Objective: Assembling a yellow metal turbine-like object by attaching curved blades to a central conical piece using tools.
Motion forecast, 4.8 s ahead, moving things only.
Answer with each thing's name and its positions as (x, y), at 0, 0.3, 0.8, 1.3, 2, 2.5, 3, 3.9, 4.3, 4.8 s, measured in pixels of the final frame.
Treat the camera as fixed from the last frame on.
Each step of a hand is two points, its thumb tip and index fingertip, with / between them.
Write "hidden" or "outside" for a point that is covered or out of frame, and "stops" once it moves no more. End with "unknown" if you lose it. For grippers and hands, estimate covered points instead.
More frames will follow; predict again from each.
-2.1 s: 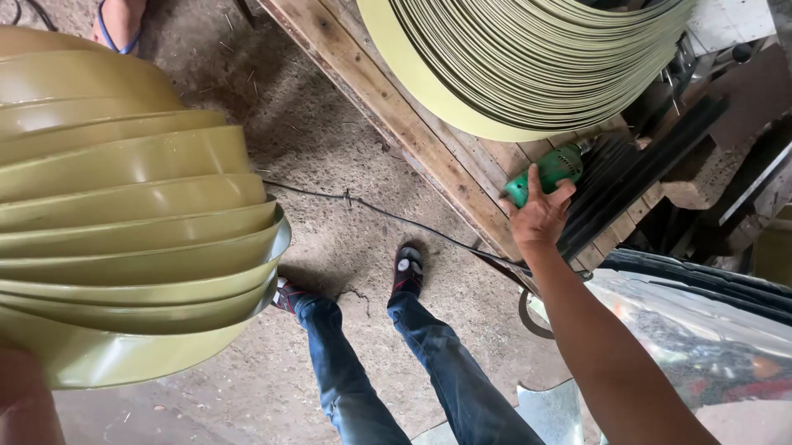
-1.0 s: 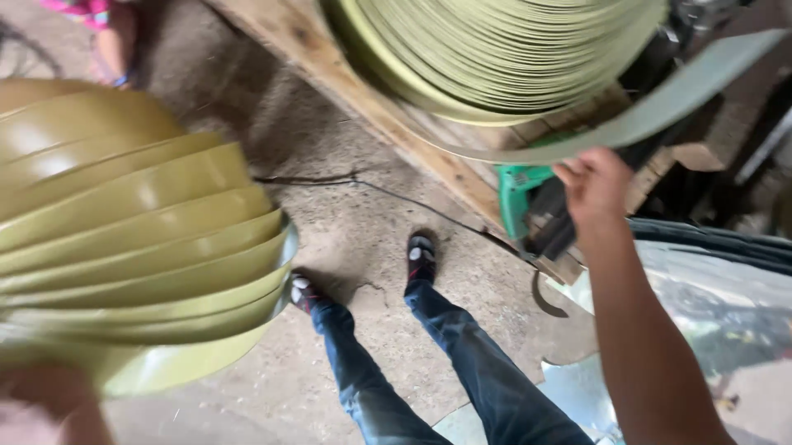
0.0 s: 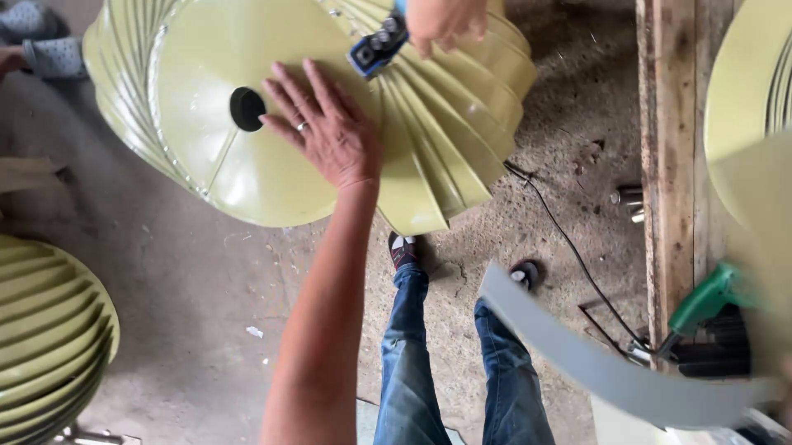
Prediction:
curved yellow metal blade: (668, 398) (475, 252) (432, 214) (401, 196) (378, 203) (374, 214) (374, 211) (384, 167) (369, 140) (353, 162)
left hand: (332, 86)/(302, 61) (294, 114)/(295, 84) (278, 220)/(271, 208) (270, 191)/(299, 186) (279, 192)/(299, 185) (280, 192)/(296, 183) (288, 189)/(298, 185) (358, 146)/(312, 113) (409, 79)/(353, 64) (307, 88)/(295, 84)
right hand: (731, 292)/(785, 245) (502, 254)/(505, 245) (433, 239)/(458, 193) (395, 208)/(420, 161) (363, 174)/(385, 123) (362, 171)/(382, 122) (360, 168)/(380, 116) (368, 157)/(384, 113) (357, 160)/(380, 140) (358, 158)/(370, 120)

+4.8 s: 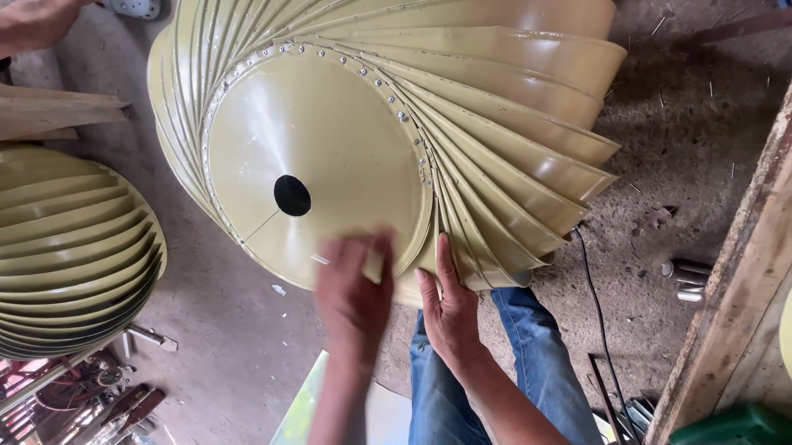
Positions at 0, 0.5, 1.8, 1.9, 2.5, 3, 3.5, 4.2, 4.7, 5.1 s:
curved yellow metal blade: (413, 282) (406, 274) (382, 291) (386, 288) (451, 239) (415, 297) (403, 296) (402, 306) stops
left hand: (386, 240)/(375, 242) (484, 303)/(461, 289) (469, 247)/(411, 190) (471, 257)/(426, 199) (463, 250)/(433, 198) (305, 141)/(292, 135) (359, 57)/outside (380, 104)/(324, 5) (375, 99)/(318, 3) (369, 98)/(307, 3)
right hand: (420, 274)/(443, 237) (500, 299)/(444, 261) (452, 272)/(433, 254) (453, 267)/(435, 252) (426, 290)/(455, 250) (425, 291)/(447, 253) (415, 288)/(437, 255) (423, 287)/(446, 263) (421, 285)/(445, 260) (419, 283)/(441, 257)

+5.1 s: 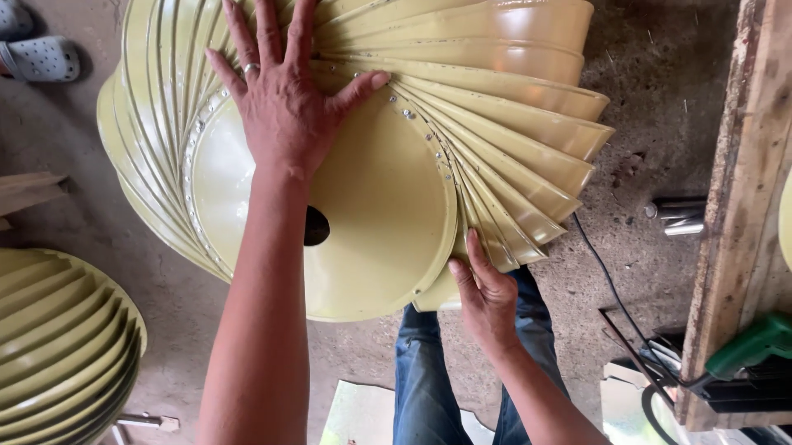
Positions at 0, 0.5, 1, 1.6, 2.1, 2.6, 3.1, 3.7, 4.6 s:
left hand: (386, 79)/outside (329, 302)/(351, 307) (394, 283)/(413, 288) (394, 286)/(416, 291) (390, 287)/(412, 288) (391, 284)/(415, 290) (395, 284)/(415, 292) (372, 288)/(410, 275) (361, 285)/(406, 274)
right hand: (455, 267)/(472, 235) (445, 243)/(464, 206) (444, 251)/(465, 213) (474, 217)/(457, 181) (471, 223)/(450, 198) (461, 259)/(437, 238) (443, 293)/(413, 277) (450, 288)/(462, 255) (444, 287)/(470, 235)

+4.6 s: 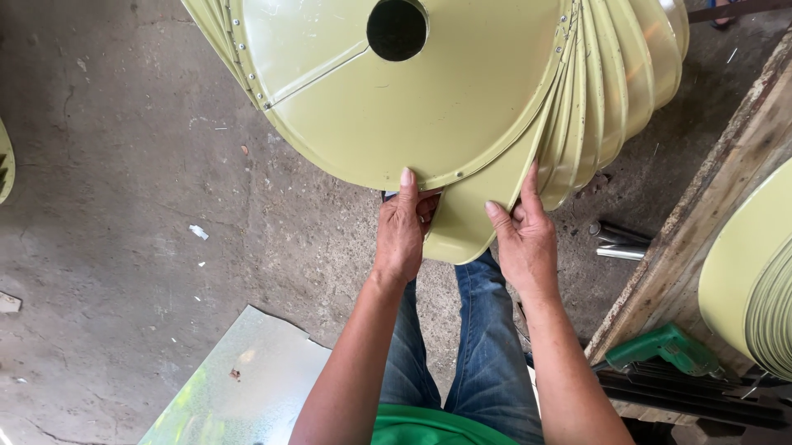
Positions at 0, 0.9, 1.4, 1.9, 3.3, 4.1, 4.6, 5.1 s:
curved yellow metal blade: (468, 220) (475, 211) (476, 207) (478, 209) (519, 169) stops
left hand: (405, 174)/(446, 185) (410, 175)/(446, 176) (411, 174)/(442, 171) (411, 176)/(443, 172) (549, 60)/(533, 3) (506, 44)/outside (513, 52)/outside (510, 52)/(507, 2)
right hand: (489, 205)/(537, 160) (528, 211)/(556, 197) (526, 206)/(550, 191) (527, 207)/(550, 192) (559, 201)/(572, 213) (612, 354)/(666, 385) unknown

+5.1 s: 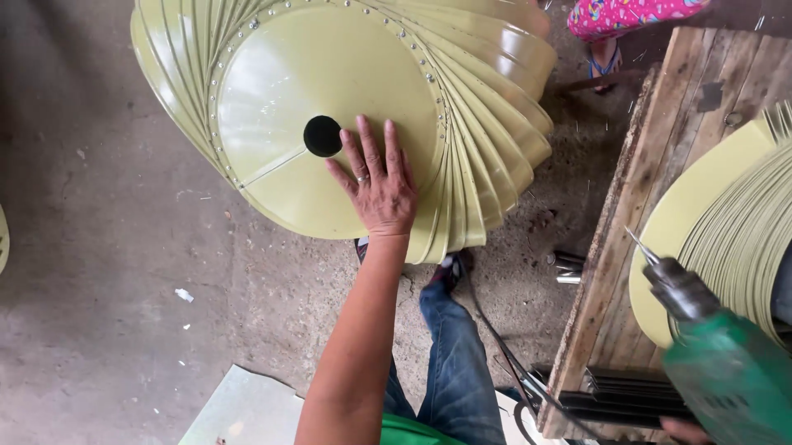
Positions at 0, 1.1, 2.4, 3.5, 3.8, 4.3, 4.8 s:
green electric drill: hidden (482, 212) (427, 178) (429, 181) (431, 179) (437, 176) (439, 181)
left hand: (397, 150)/(384, 121) (392, 161)/(378, 129) (404, 155)/(400, 126) stops

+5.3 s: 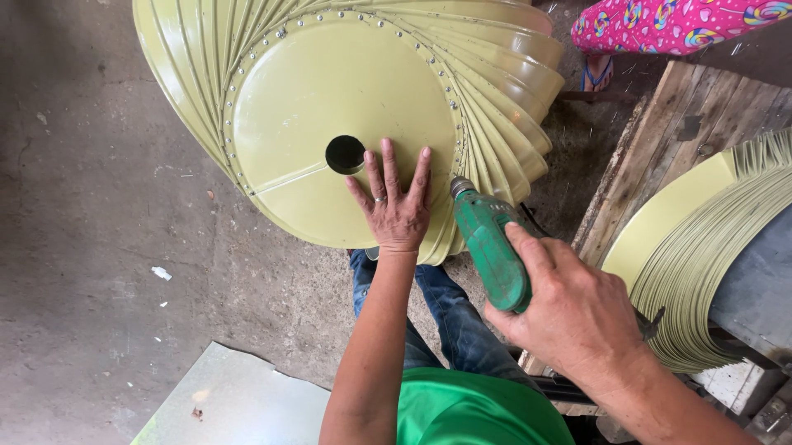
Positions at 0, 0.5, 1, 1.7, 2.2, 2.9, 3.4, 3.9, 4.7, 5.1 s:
green electric drill: (491, 247) (487, 240) (503, 253) (582, 437) (584, 380) (549, 373) stops
curved yellow metal blade: hidden hidden hidden (604, 300) (604, 300) (605, 298) (594, 313) (440, 387) (401, 398) (382, 376)
left hand: (423, 171)/(424, 147) (424, 170)/(424, 146) (425, 172)/(429, 147) (409, 179)/(436, 165) (437, 203)/(424, 173) (419, 188)/(426, 167) (411, 200)/(416, 179) (411, 207)/(410, 187) (397, 349)/(401, 350) (383, 331)/(384, 334)
right hand: (489, 305)/(512, 219) (484, 295)/(509, 215) (499, 297)/(528, 225) (535, 443)/(577, 420) (537, 365)/(577, 361) (580, 326)/(607, 329) (576, 357)/(584, 361) (481, 422)/(481, 408) outside (379, 372)/(431, 341)

